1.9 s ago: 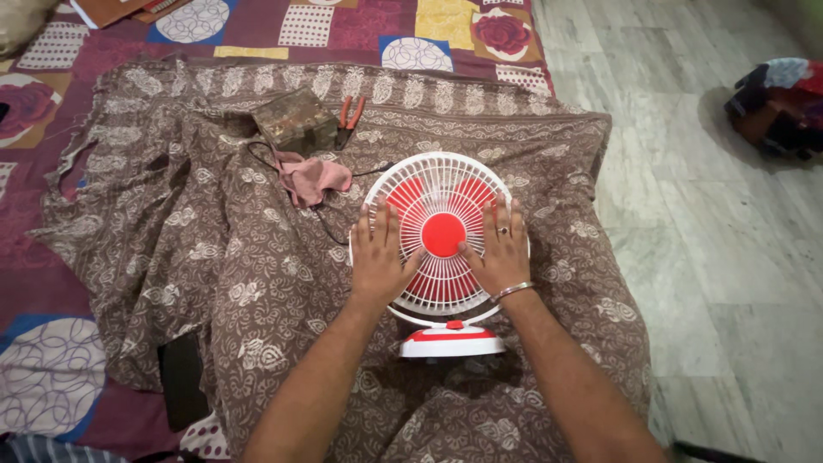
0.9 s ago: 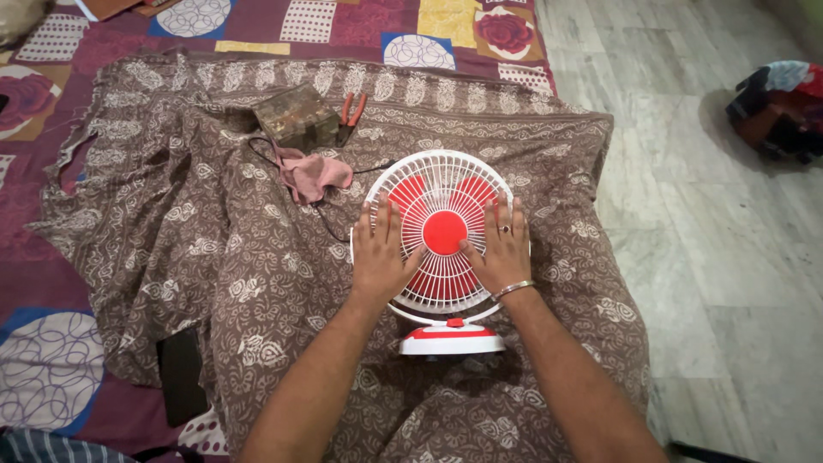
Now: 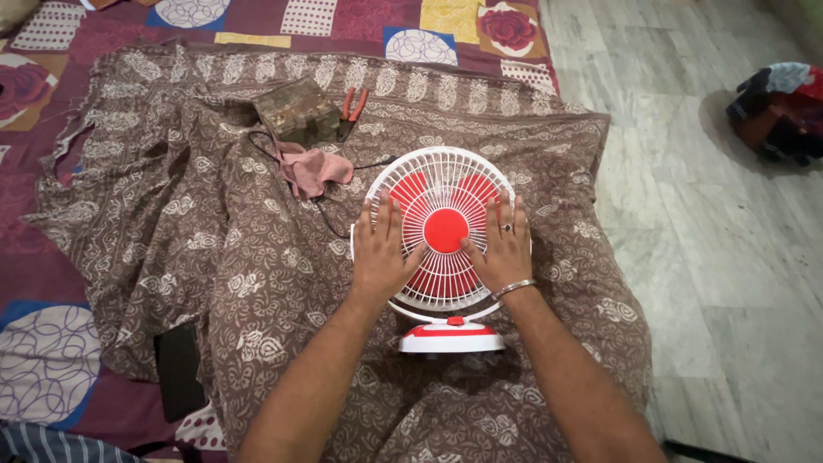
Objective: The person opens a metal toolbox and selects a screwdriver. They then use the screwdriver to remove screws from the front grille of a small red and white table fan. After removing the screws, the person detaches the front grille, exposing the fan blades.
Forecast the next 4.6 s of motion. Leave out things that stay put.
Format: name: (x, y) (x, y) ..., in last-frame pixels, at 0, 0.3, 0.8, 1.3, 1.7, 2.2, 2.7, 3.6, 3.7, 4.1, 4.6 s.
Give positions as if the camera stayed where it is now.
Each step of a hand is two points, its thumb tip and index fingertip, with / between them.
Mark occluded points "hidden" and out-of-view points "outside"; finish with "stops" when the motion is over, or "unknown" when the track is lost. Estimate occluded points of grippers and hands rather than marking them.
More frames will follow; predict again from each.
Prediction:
pink cloth: (312, 170) (312, 170) (312, 170) (312, 170) (312, 170) (312, 170) (312, 170) (301, 154) (308, 142) (342, 183) (315, 86)
left hand: (423, 245)/(392, 200) (423, 245)/(392, 200) (424, 246)/(391, 202) (420, 246)/(390, 202) (390, 238)/(338, 215) (355, 225)/(363, 227) (359, 213)/(365, 217) (340, 156)/(333, 150) (334, 143)/(322, 136) (334, 171)/(333, 165) (358, 83)/(354, 72)
right hand: (463, 240)/(494, 199) (464, 240)/(495, 199) (462, 240)/(495, 199) (463, 241)/(503, 199) (499, 221)/(521, 207) (490, 222)/(511, 211) (494, 206)/(516, 192) (499, 204)/(511, 198) (497, 204)/(513, 197) (497, 206)/(521, 194) (477, 193)/(511, 151)

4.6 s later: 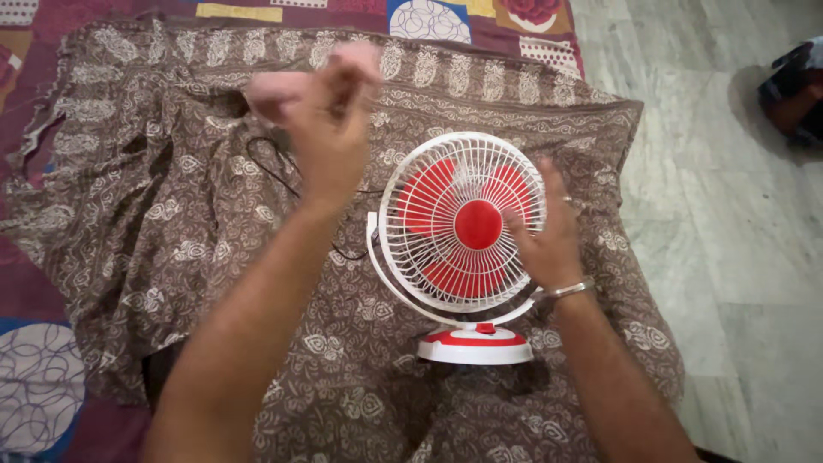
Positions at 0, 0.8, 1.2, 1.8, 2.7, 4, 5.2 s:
pink cloth: (315, 87) (580, 183) (569, 190) stops
metal toolbox: (288, 100) (288, 100) (288, 100) (291, 103) (289, 104) (308, 181) (319, 173)
left hand: (369, 85)/(363, 71) (340, 160)/(332, 148) (312, 158)/(290, 146) (289, 123)/(261, 136) (271, 119)/(289, 133) (282, 210)/(297, 214) (349, 127)/(345, 118)
right hand: (506, 211)/(547, 162) (586, 183)/(606, 163) (536, 201)/(545, 183) (533, 199)/(541, 182) (529, 198)/(538, 179) (530, 204)/(539, 184) (536, 202)/(543, 184)

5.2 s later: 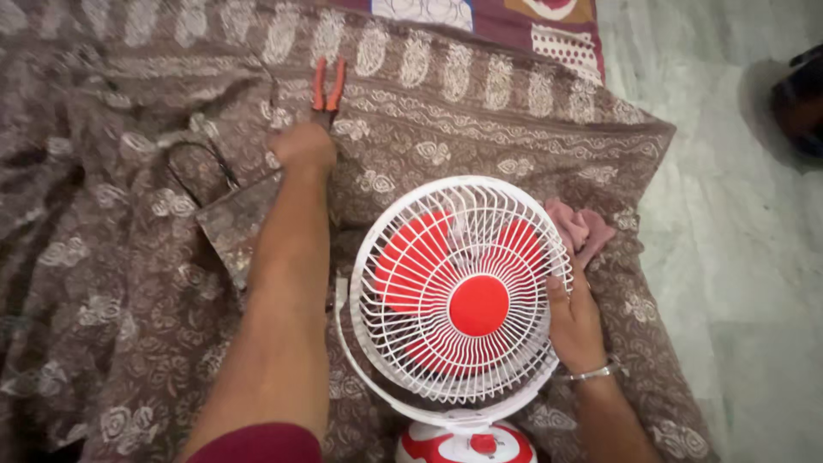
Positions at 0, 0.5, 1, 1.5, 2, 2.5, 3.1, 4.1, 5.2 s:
red and white table fan: (465, 309) (466, 307) (467, 304) (472, 302) (501, 330) (489, 315) (479, 300) stops
metal toolbox: (244, 231) (244, 231) (244, 231) (244, 231) (244, 231) (244, 231) (275, 227) (258, 225) (245, 218)
red-handled pliers: (327, 96) (325, 100) (321, 85) (314, 82) (412, 441) (440, 441) (428, 420) (418, 433) outside
teal screwdriver case: hidden hidden hidden hidden hidden hidden hidden (277, 249) (257, 227)
left hand: (319, 139)/(314, 124) (316, 145)/(311, 139) (323, 131)/(317, 131) (270, 114)/(276, 141) (350, 400)/(350, 425) (317, 260)/(313, 260) (310, 246)/(315, 261) (224, 156)/(230, 159) (261, 272)/(223, 243)
right hand: (551, 273)/(559, 244) (452, 340)/(480, 272) (450, 334)/(479, 269) (461, 328)/(497, 266) (436, 415)/(452, 376) (449, 416)/(457, 382) (446, 399)/(457, 357) (449, 392)/(449, 353) (436, 393)/(445, 354)

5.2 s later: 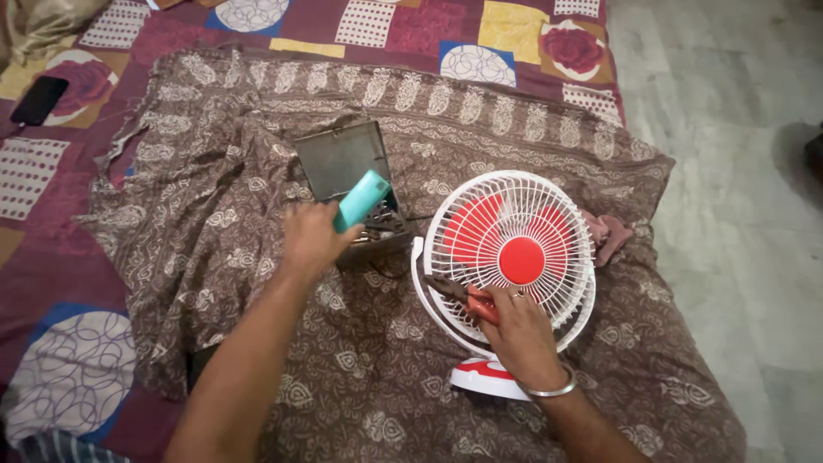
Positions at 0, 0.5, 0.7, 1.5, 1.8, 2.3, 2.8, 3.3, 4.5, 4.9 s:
red-handled pliers: (464, 296) (474, 302) (481, 314) (395, 336) (388, 337) (375, 350) stops
teal screwdriver case: (361, 201) (378, 296) (379, 299) (364, 287) (367, 275) (360, 264) (376, 274) (378, 284) (378, 295) (366, 292)
left hand: (359, 232)/(337, 212) (387, 327)/(359, 316) (389, 334)/(359, 319) (365, 309)/(351, 303) (349, 277)/(361, 291) (371, 292)/(352, 261) (382, 299)/(377, 275) (381, 310)/(380, 280) (372, 301)/(379, 291) (372, 309)/(370, 291)
right hand: (479, 320)/(486, 290) (482, 316)/(489, 291) (485, 324)/(493, 299) (386, 364)/(414, 329) (387, 379)/(403, 325) (373, 341)/(394, 306) (376, 292)/(386, 289) (379, 296)/(389, 297) (404, 296)/(408, 304) (391, 317)/(397, 302)

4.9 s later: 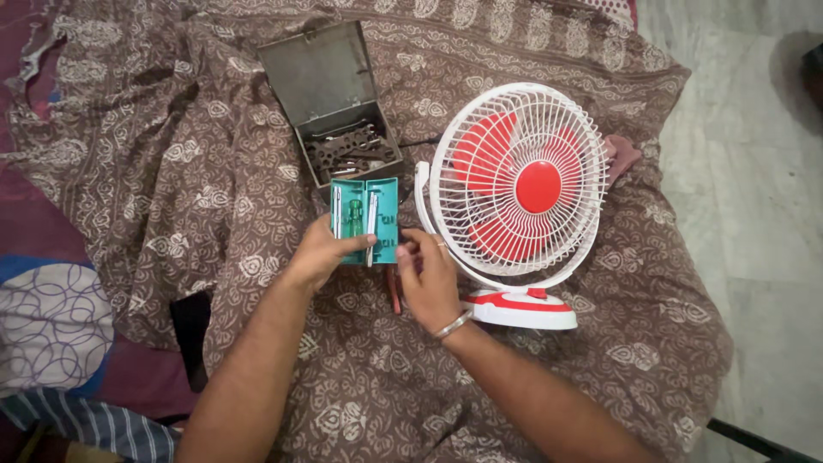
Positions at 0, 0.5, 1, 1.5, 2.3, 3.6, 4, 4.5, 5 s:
teal screwdriver case: (364, 221) (370, 216) (368, 217) (373, 218) (379, 215) (383, 215) (379, 212) stops
metal screwdriver bit: hidden hidden hidden (388, 203) (410, 185) (399, 196) (407, 200) stops
left hand: (373, 240)/(368, 221) (350, 208)/(367, 213) (348, 213)/(367, 212) (357, 213)/(371, 213) (361, 222)/(372, 215) (364, 227)/(375, 202) (370, 226)/(368, 198) stops
right hand: (399, 247)/(404, 231) (371, 244)/(384, 219) (375, 246)/(382, 209) (386, 225)/(388, 210) (398, 213)/(397, 201) (391, 219)/(405, 193) (407, 204)/(417, 201) (407, 216)/(409, 206) (414, 204)/(414, 190)

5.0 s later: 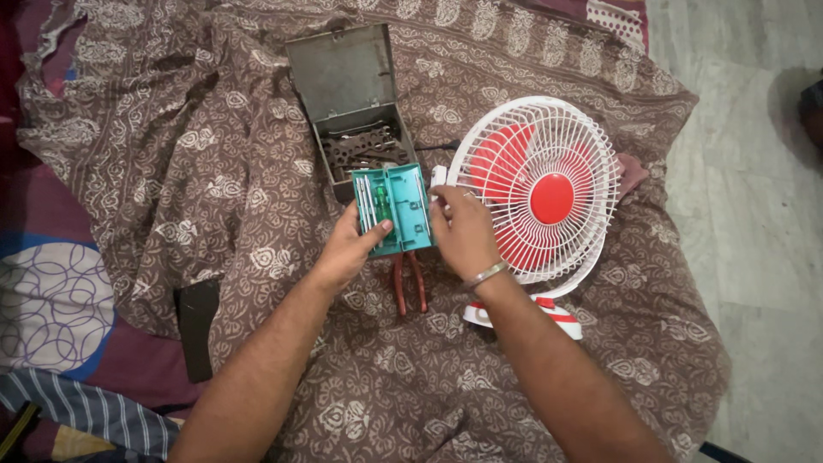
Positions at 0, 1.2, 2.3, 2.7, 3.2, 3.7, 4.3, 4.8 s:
teal screwdriver case: (391, 210) (393, 210) (395, 212) (395, 211) (402, 217) (403, 220) (404, 229) (408, 234)
left hand: (390, 224)/(384, 199) (388, 225)/(383, 199) (395, 227)/(383, 196) (395, 226)/(389, 201) (396, 232)/(393, 204) (378, 227)/(392, 202) (381, 231)/(398, 211) (388, 233)/(406, 219)
right hand: (431, 207)/(431, 193) (430, 228)/(423, 210) (431, 207)/(443, 205) (418, 221)/(426, 214) (427, 223)/(433, 199) (406, 230)/(412, 186) (393, 264)/(393, 191) (393, 267)/(399, 190)

